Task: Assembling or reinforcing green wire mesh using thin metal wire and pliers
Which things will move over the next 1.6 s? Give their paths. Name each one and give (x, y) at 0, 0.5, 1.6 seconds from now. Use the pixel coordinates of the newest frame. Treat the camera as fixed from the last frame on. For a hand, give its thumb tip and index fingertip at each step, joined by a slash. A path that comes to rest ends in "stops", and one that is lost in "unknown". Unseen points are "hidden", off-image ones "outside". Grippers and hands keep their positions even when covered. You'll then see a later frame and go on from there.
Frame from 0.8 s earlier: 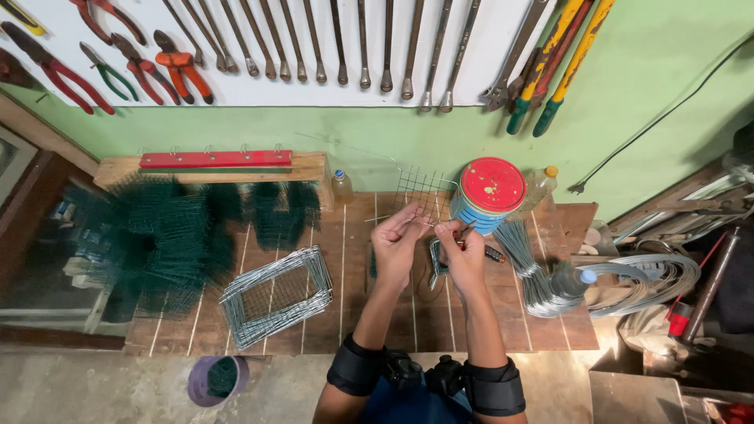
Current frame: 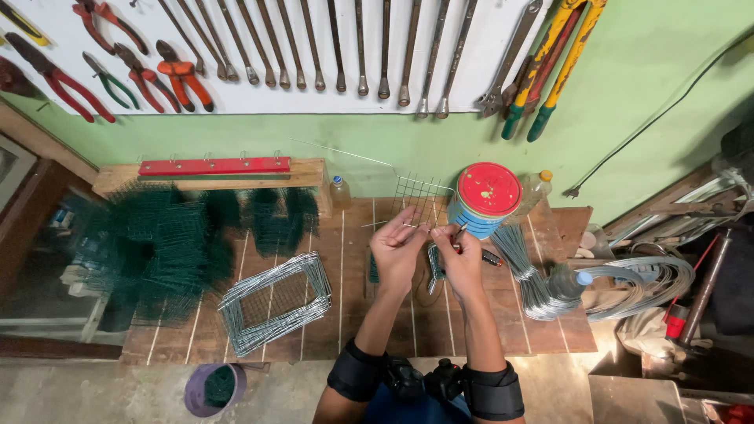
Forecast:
small wire mesh piece with protruding wires: (417, 200) (413, 210) (420, 225)
small dark pliers: (457, 238) (486, 235) (468, 243)
left hand: (425, 230)/(412, 207) (421, 234)/(414, 213) (408, 230)/(408, 200)
right hand: (436, 233)/(435, 239) (477, 223)/(465, 231) (451, 238)/(454, 236)

